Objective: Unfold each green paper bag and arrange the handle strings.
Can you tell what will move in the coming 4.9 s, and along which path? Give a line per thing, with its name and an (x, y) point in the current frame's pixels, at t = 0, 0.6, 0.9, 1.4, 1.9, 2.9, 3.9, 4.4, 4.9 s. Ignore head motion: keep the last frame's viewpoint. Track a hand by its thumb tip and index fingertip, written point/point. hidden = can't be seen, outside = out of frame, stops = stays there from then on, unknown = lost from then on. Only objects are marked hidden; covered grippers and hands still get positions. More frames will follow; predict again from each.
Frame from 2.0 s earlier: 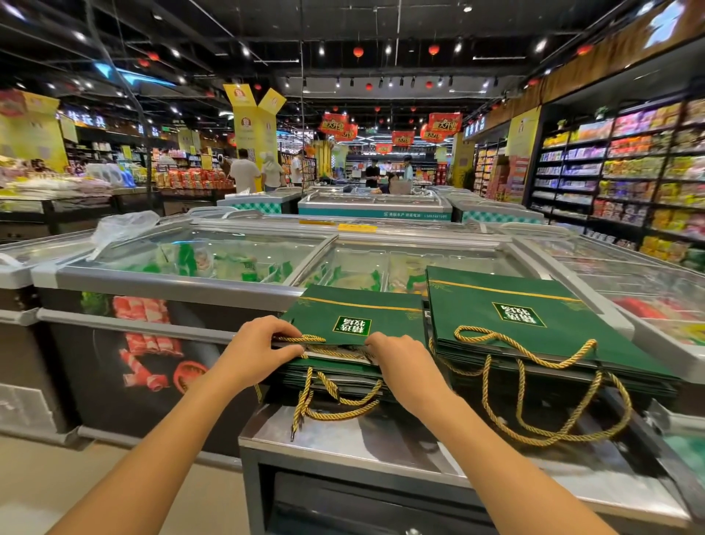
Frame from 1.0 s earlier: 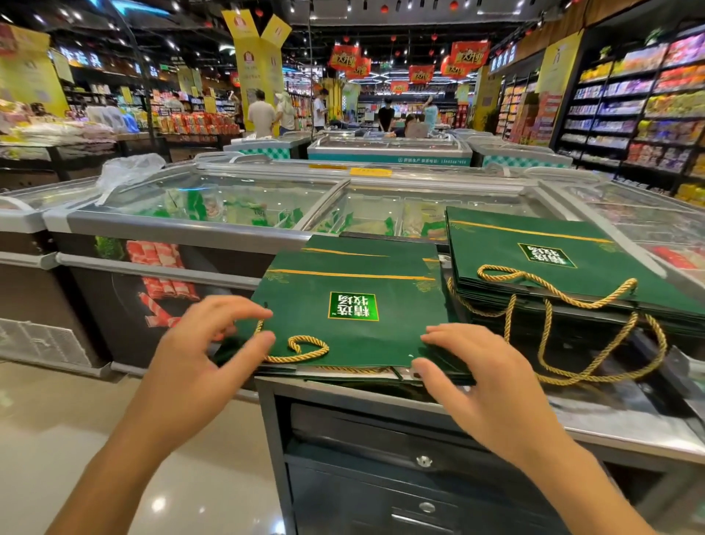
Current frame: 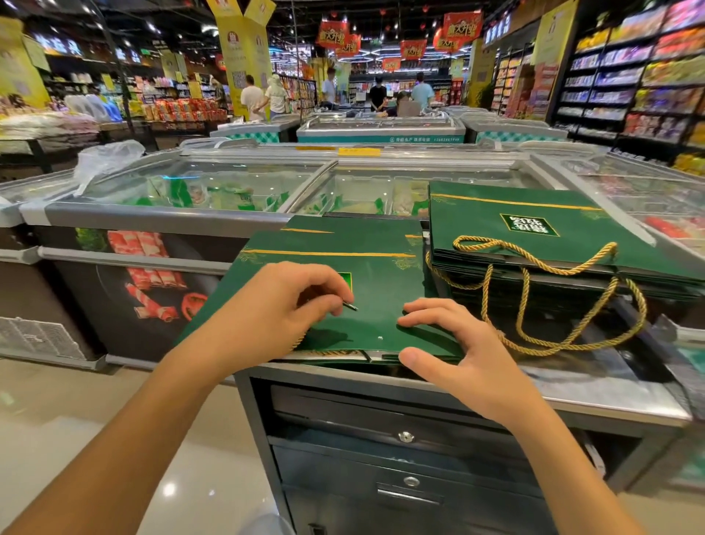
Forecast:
green paper bag with gold rope handles: (344, 289) (335, 290) (330, 289) (326, 291) (329, 289) (334, 282) (328, 294) stops
left hand: (337, 302)/(352, 302) (371, 316)/(383, 323) (362, 320)/(383, 330) (374, 325)/(393, 321) (380, 334)/(391, 316) (388, 308)/(400, 310) (307, 318)/(311, 314) (333, 277)/(339, 269) (327, 211)/(334, 200)
right hand: (408, 355)/(398, 327) (409, 352)/(399, 329) (408, 352)/(399, 330) (411, 346)/(402, 328) (413, 336)/(406, 325) (390, 329)/(392, 338) (409, 325)/(418, 306) (398, 336)/(409, 300) (398, 338)/(410, 302)

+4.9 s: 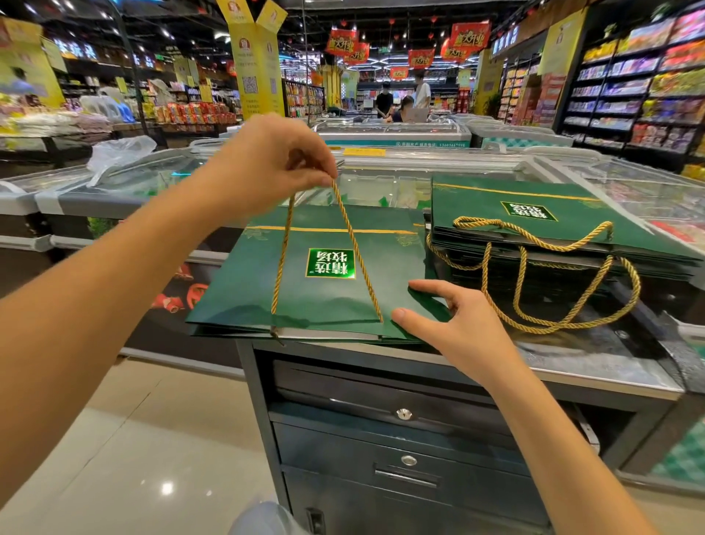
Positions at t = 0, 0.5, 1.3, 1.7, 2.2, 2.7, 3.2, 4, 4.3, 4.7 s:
green paper bag with gold rope handles: (329, 268) (329, 267) (303, 244) (261, 109) (277, 142) (321, 266) (331, 265) (338, 272) (332, 266) (334, 267)
left hand: (332, 182)/(338, 172) (320, 159)/(332, 152) (316, 267)/(337, 221) (186, 119)/(201, 134) (204, 176)/(220, 170) (275, 294)/(283, 289) (294, 303)/(294, 336) (333, 240)/(340, 243) (336, 216)/(346, 213) (337, 144)/(344, 134)
right hand: (397, 309)/(409, 278) (398, 309)/(410, 279) (385, 244)/(363, 249) (375, 234)/(361, 234) (347, 246)/(373, 224) (394, 282)/(397, 268) (406, 293)/(407, 271) (406, 294)/(409, 271) (402, 297)/(407, 272) (401, 301)/(406, 274)

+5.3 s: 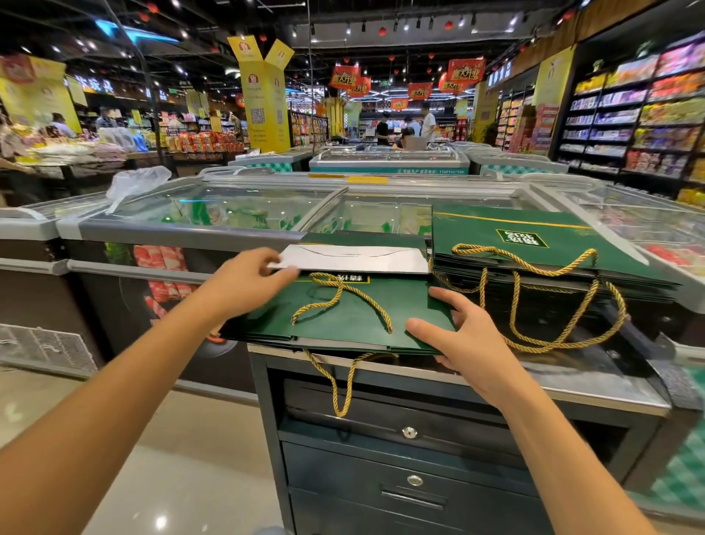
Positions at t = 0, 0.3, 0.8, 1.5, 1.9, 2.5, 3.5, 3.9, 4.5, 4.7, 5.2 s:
green paper bag with gold rope handles: (347, 296) (337, 294) (336, 285) (374, 198) (402, 183) (537, 196) (524, 235) stops
green paper bag with gold rope handles: (366, 239) (366, 239) (366, 239) (366, 239) (366, 239) (366, 239) (366, 239) (366, 239) (366, 239) (366, 239) (334, 222)
left hand: (299, 269)/(284, 258) (254, 303)/(258, 300) (213, 288)/(259, 294) (334, 283)/(332, 264) (338, 237)/(340, 210) (477, 203)/(467, 190) (507, 213)/(496, 190) (502, 247)/(492, 229) (448, 217)/(443, 218) (366, 235)/(365, 230) (282, 294)/(292, 275)
right hand: (407, 322)/(424, 287) (396, 308)/(430, 290) (333, 311)/(322, 266) (422, 218)/(407, 215) (548, 183)/(568, 188) (619, 226)/(638, 208) (534, 219)/(545, 207) (517, 252)/(529, 235) (495, 217)/(504, 217) (427, 209)/(430, 205) (362, 292)/(363, 282)

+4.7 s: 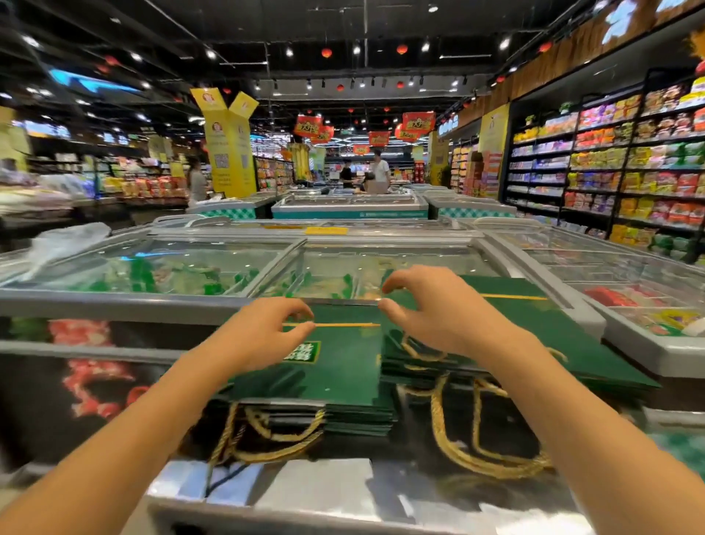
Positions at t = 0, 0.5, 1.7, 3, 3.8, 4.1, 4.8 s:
green paper bag with gold rope handles: (305, 352) (288, 359) (276, 399) (272, 410) (280, 398) stops
left hand: (306, 328)/(307, 319) (200, 411)/(215, 383) outside (257, 486)/(282, 479) (324, 459)/(323, 448) (315, 457)/(317, 455) (312, 452)/(310, 455)
right hand: (371, 303)/(376, 293) (301, 404)/(305, 385) (338, 476)/(351, 435) (327, 520)/(329, 506) (335, 421)/(337, 419) (339, 428)/(340, 423) (347, 460)/(335, 442)

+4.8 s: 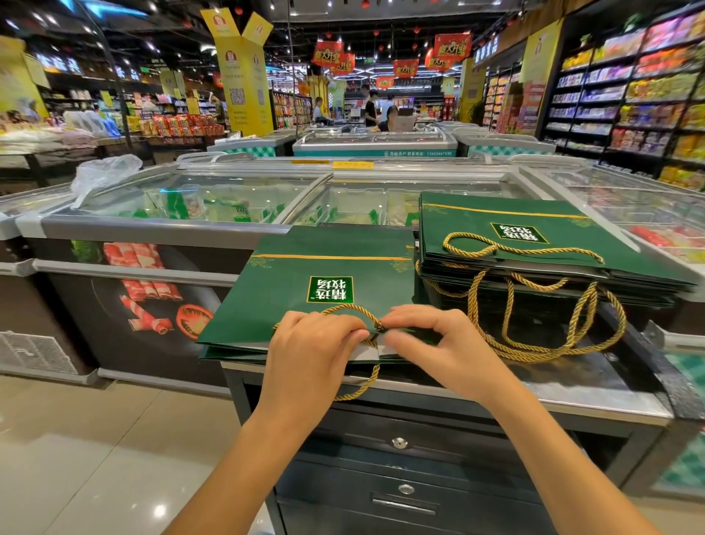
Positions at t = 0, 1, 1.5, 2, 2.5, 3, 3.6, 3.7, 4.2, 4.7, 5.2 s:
green paper bag with gold rope handles: (329, 290) (333, 292) (331, 293) (328, 293) (319, 290) (323, 292) (323, 292) (321, 293) (307, 289) (334, 171) (325, 233)
left hand: (363, 325)/(359, 330) (372, 351)/(369, 356) (325, 369)/(322, 358) (260, 339)/(234, 319) (262, 338)/(264, 326) (260, 343)/(263, 327) (259, 347)/(262, 331) (257, 347)/(260, 330) (239, 303)/(236, 271) (238, 302)/(246, 286) (280, 337)/(290, 314)
right hand: (390, 337)/(379, 324) (395, 338)/(382, 322) (393, 348)/(383, 328) (347, 338)/(348, 316) (316, 317)/(321, 318) (314, 267)/(314, 270) (336, 181)/(338, 186) (337, 195)/(339, 199) (294, 333)/(283, 268) (381, 200)/(359, 204) (359, 233)/(368, 211)

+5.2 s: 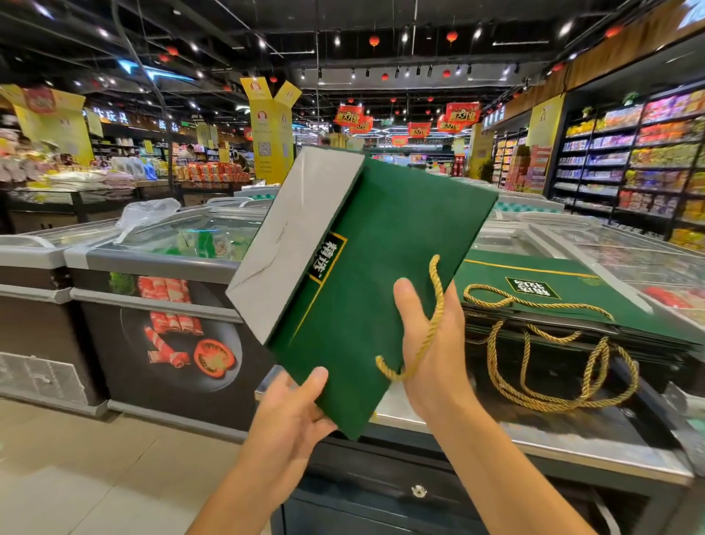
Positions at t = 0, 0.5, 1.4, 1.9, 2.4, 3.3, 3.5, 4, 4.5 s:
green paper bag with gold rope handles: (363, 281) (325, 352) (334, 346) (336, 345) (349, 350) (350, 349) (345, 345) (333, 266) (384, 258)
left hand: (318, 372)/(326, 351) (244, 367)/(262, 355) (269, 373)/(281, 356) (284, 376)/(299, 364) (286, 384)/(302, 375) (282, 376)/(298, 369) (282, 360)/(304, 354) (291, 321)/(317, 323) (344, 355)/(346, 333)
right hand: (395, 283)/(402, 264) (377, 365)/(409, 410) (353, 378)/(350, 385) (338, 351)/(339, 352) (357, 277)/(357, 279) (356, 301)/(353, 294) (325, 381)/(329, 312) (369, 287)/(345, 242) (427, 247)/(440, 224)

